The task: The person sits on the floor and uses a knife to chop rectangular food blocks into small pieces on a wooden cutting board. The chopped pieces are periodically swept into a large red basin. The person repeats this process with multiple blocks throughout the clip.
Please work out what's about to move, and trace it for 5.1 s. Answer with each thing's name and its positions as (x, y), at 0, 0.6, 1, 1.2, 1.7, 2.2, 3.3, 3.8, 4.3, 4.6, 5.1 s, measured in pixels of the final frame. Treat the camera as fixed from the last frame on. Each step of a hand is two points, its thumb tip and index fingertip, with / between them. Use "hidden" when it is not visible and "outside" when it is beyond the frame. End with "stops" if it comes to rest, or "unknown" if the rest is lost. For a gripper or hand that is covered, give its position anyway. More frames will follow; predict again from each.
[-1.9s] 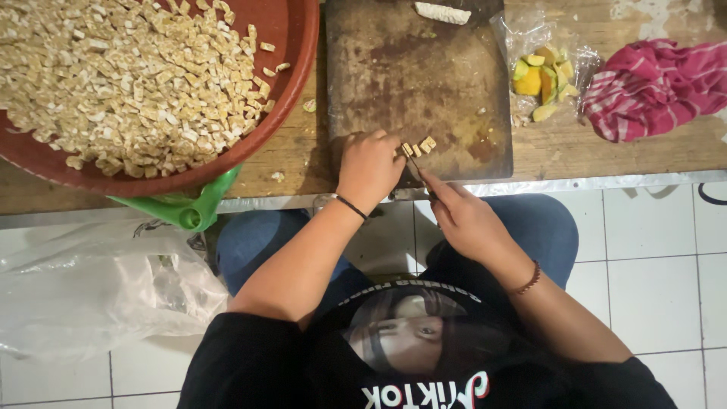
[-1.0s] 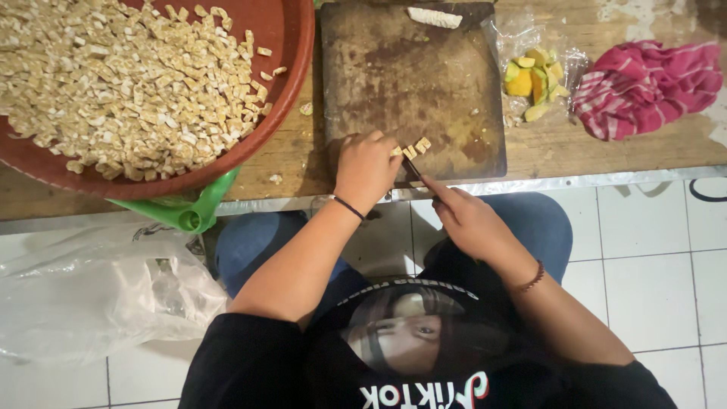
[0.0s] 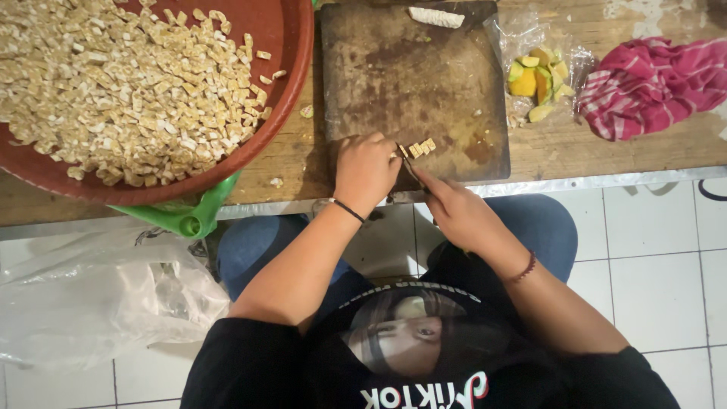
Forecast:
yellow and black utility knife: (413, 172) (422, 172) (420, 173) (415, 174) (411, 173) (423, 173) (409, 171) (423, 157) (409, 164) (409, 172) (405, 169)
tempeh strip: (395, 153) (395, 150) (393, 151) (390, 154) (390, 154) (391, 153) (389, 149) (394, 136) (391, 143) (391, 152) (386, 152)
left hand: (397, 158)/(391, 157) (400, 155)/(394, 145) (394, 157)/(391, 144) (394, 158)/(391, 149) (394, 159)/(389, 154) (395, 161)/(386, 147) (390, 152)/(385, 152) (400, 141)/(395, 130) (392, 147)/(390, 142) (391, 156)/(385, 152) (386, 156)/(382, 155)
right hand: (430, 198)/(417, 164) (441, 202)/(430, 171) (436, 199)/(424, 165) (430, 199)/(418, 163) (425, 194)/(410, 159) (439, 202)/(429, 170) (423, 195)/(410, 163) (437, 187)/(428, 155) (421, 189)/(412, 156) (425, 198)/(414, 165) (417, 193)/(406, 160)

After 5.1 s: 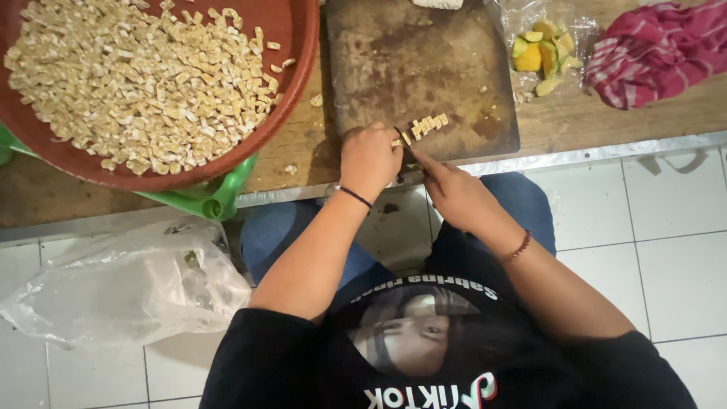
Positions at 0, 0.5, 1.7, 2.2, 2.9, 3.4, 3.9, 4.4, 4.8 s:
yellow and black utility knife: (416, 157) (429, 161) (426, 163) (419, 161) (414, 162) (415, 166) (412, 161) (412, 164) (431, 160)
left hand: (397, 146)/(392, 145) (397, 144)/(390, 137) (399, 144)/(392, 142) (400, 142)/(396, 138) (395, 149)/(392, 145) (399, 147)/(391, 145) (393, 147)/(390, 145) (394, 147)/(389, 146) (396, 143)/(391, 128)
right hand: (429, 180)/(416, 148) (442, 186)/(431, 153) (443, 190)/(431, 159) (436, 188)/(425, 154) (433, 192)/(420, 159) (432, 195)/(420, 162) (431, 190)/(418, 156) (430, 192)/(417, 160) (440, 177)/(427, 148)

